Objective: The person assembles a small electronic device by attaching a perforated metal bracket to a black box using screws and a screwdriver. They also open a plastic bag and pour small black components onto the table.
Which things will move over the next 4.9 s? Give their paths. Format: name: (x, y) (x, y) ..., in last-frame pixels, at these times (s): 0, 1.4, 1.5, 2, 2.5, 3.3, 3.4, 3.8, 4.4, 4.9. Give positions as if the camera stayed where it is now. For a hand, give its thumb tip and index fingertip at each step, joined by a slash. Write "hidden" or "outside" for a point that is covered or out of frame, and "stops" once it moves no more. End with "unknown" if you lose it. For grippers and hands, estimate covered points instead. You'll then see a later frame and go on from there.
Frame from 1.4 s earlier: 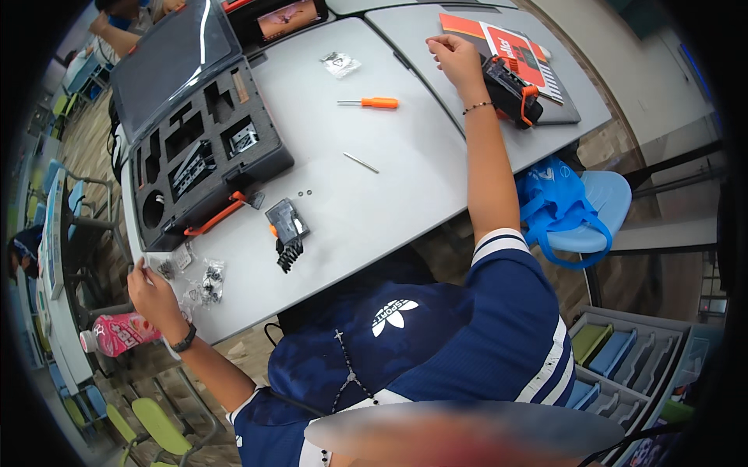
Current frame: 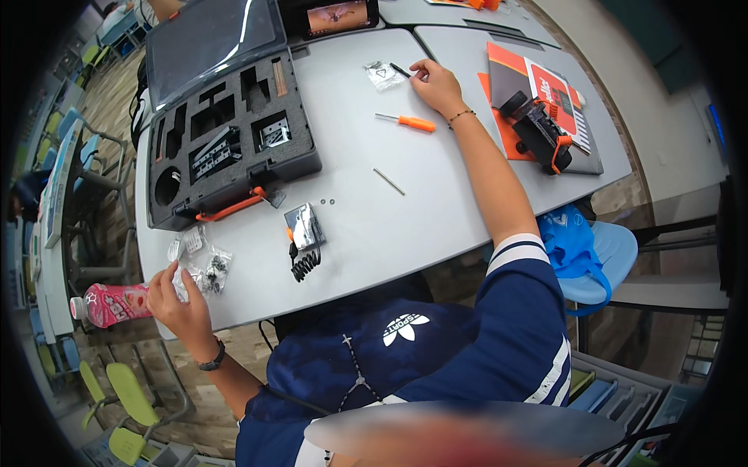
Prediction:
clear screw bag with colored-dot label: (383, 75) (375, 105) (374, 103) (351, 100) (345, 99) (349, 99) (349, 100) (347, 85) (342, 97) (339, 114)
left hand: (183, 272)/(174, 262) (337, 134)/(344, 115) (342, 126)/(355, 115) (332, 92)/(326, 91) (338, 82)/(325, 85) (337, 85)/(332, 85) (338, 83)/(332, 83) (334, 69)/(333, 69) (324, 82)/(319, 81) (322, 180)/(335, 166)
right hand: (415, 78)/(413, 72) (397, 83)/(375, 88) (398, 85)/(374, 88) (369, 117)/(359, 108) (359, 118)/(340, 119) (365, 111)/(347, 117) (366, 109)/(346, 116) (372, 93)/(349, 102) (366, 107)/(356, 103) (362, 114)/(356, 111)

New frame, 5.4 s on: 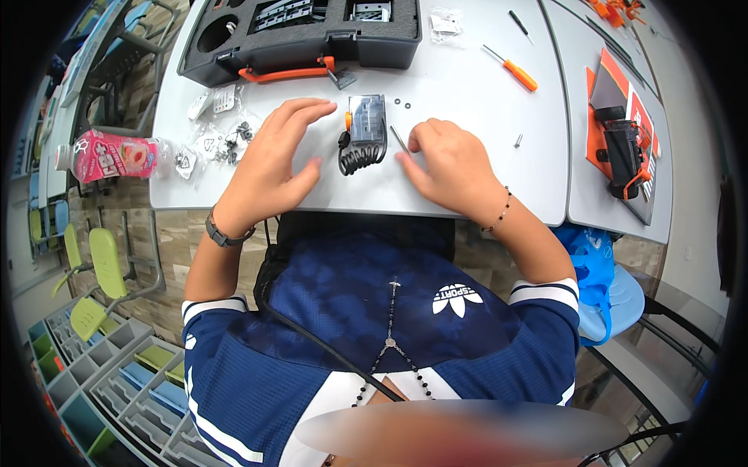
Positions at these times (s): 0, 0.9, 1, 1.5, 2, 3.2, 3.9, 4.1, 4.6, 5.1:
black box with coiled cable: (367, 120) (348, 150) (345, 149) (340, 144) (337, 158) stops
perforated metal bracket: (344, 78) (344, 78) (344, 78) (344, 78) (329, 84) (353, 92) (363, 96) (370, 98) (357, 90) (316, 78)
thin metal rod: (400, 141) (448, 104) stops
small silver screw: hidden (481, 84) (480, 80) hidden hidden hidden hidden (374, 88) (367, 80) (323, 74)
left hand: (307, 162)/(332, 108) (346, 183)/(345, 116) (346, 183)/(339, 119) (339, 190)/(327, 120) (273, 235)/(268, 136) (358, 117)/(368, 82) (368, 120)/(377, 85) (373, 123)/(383, 86) (359, 114)/(368, 78) (322, 106)/(333, 62)
right hand: (411, 152)/(423, 148) (482, 88)/(470, 83) (483, 82)/(473, 77) (410, 84)/(403, 79) (346, 88)/(350, 83) (358, 85)/(355, 70) (375, 85)/(380, 79) (384, 92)/(384, 80) (370, 64)/(372, 40) (545, 101)/(545, 92)

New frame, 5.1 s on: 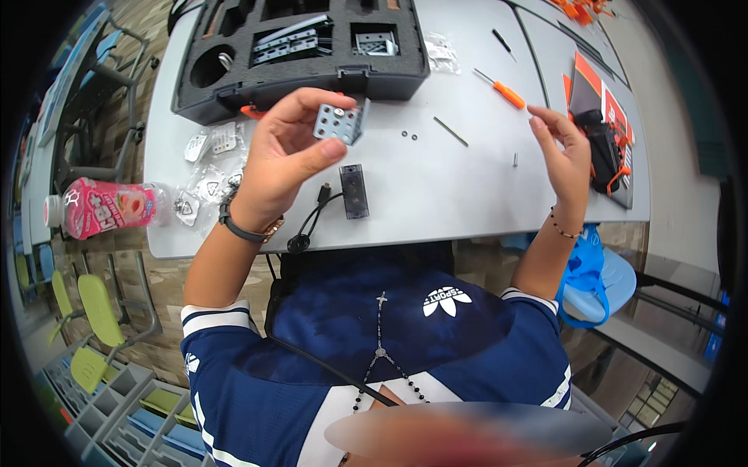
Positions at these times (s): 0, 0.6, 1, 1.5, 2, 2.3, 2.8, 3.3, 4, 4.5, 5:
perforated metal bracket: (341, 121) (354, 100) (371, 124) (357, 131) (362, 123) (366, 112) (388, 134) (437, 133) (488, 137) (475, 132) (503, 119)
small silver screw: (339, 113) (342, 124) (344, 130) (345, 134) (348, 129) (347, 118) (378, 122) (410, 127) (465, 128) (457, 124) hidden
small silver screw: (515, 160) (474, 148) (416, 136) (362, 126) (367, 130) (381, 134) (402, 140) (419, 146) (470, 145) (463, 139) hidden
left hand: (343, 148)/(346, 100) (358, 127)/(350, 92) (374, 154)/(358, 109) (379, 157)/(354, 112) (375, 146)/(356, 106) (374, 133)/(356, 96) (388, 150)/(382, 111) (414, 149)/(427, 114) (387, 129)/(392, 120) (385, 122)/(382, 116) (201, 168)/(199, 152)
right hand: (533, 119)/(531, 110) (513, 151)/(517, 148) (430, 135)/(428, 109) (381, 137)/(377, 119) (377, 132)/(397, 130) (389, 130)/(382, 124) (423, 159)/(400, 138) (431, 130)/(417, 115) (477, 128)/(470, 120) (470, 125)/(461, 117) (508, 108)/(506, 101)

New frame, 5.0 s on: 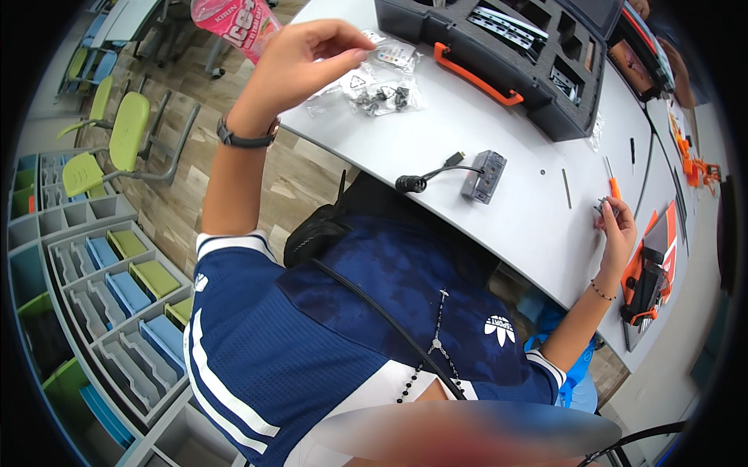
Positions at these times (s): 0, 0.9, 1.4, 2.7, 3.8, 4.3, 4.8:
clear bag of black components: (389, 97) (389, 97) (389, 97) (389, 97) (407, 118) (403, 116) (402, 114)
left hand: (364, 59)/(369, 46) (361, 106)/(353, 102) (308, 113)/(320, 109) (381, 138)/(386, 103) (386, 154)/(397, 127) (389, 166)/(380, 149) (391, 168)/(389, 143)
right hand: (605, 203)/(606, 197) (621, 210)/(619, 200) (633, 221)/(638, 212) (559, 178)/(564, 173) (471, 143)/(433, 135) (477, 150)/(438, 137) (472, 151)/(437, 139)

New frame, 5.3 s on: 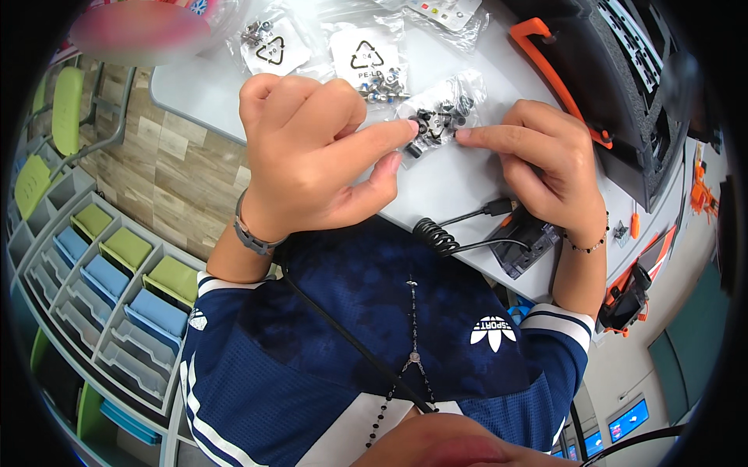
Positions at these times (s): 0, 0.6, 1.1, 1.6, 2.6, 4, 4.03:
clear bag of black components: (438, 119) (444, 113) (454, 117) (453, 122) (481, 103) (556, 137) (558, 136)
left hand: (368, 158)/(408, 129) (396, 139)/(403, 122) (391, 120)/(424, 108) (388, 115)/(431, 113) (434, 99)/(449, 65) (548, 105)/(517, 99) (548, 104)/(519, 98)
right hand: (513, 159)/(473, 138) (513, 134)/(487, 110) (502, 118)/(496, 101) (499, 124)/(480, 104) (509, 105)/(502, 107) (561, 159)/(569, 151) (562, 159)/(570, 151)

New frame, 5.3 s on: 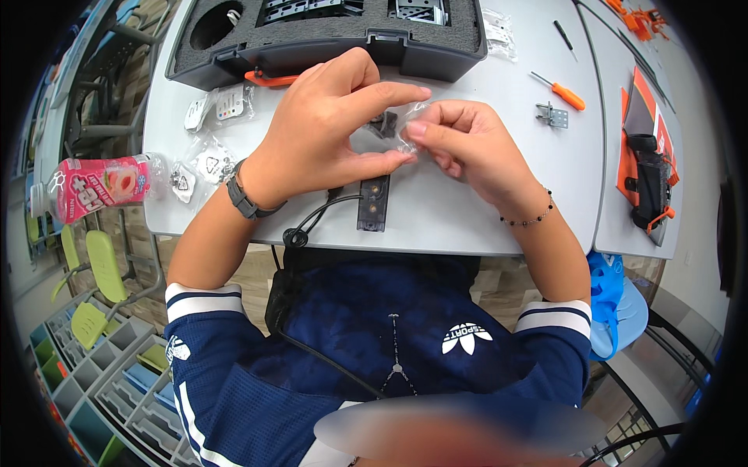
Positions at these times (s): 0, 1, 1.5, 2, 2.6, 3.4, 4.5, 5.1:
clear bag of black components: (392, 124) (387, 119) (404, 89) (389, 89) (386, 99) (382, 102) (391, 112) (378, 107)
bunch of small black components: hidden hidden hidden hidden (412, 105) (429, 106) (434, 110) (406, 120)
left hand: (397, 154)/(425, 95) (396, 146)/(397, 91) (385, 106)/(372, 89) (360, 76)/(345, 103) (350, 90)/(341, 111) (353, 93)/(330, 113) (365, 105)/(345, 122) (345, 98)/(333, 106)
right hand: (411, 128)/(410, 143) (415, 123)/(416, 117) (447, 100)/(436, 100) (430, 109)/(420, 115) (437, 114)/(423, 109) (461, 118)/(432, 103) (435, 132)/(427, 106) (428, 131)/(403, 113)

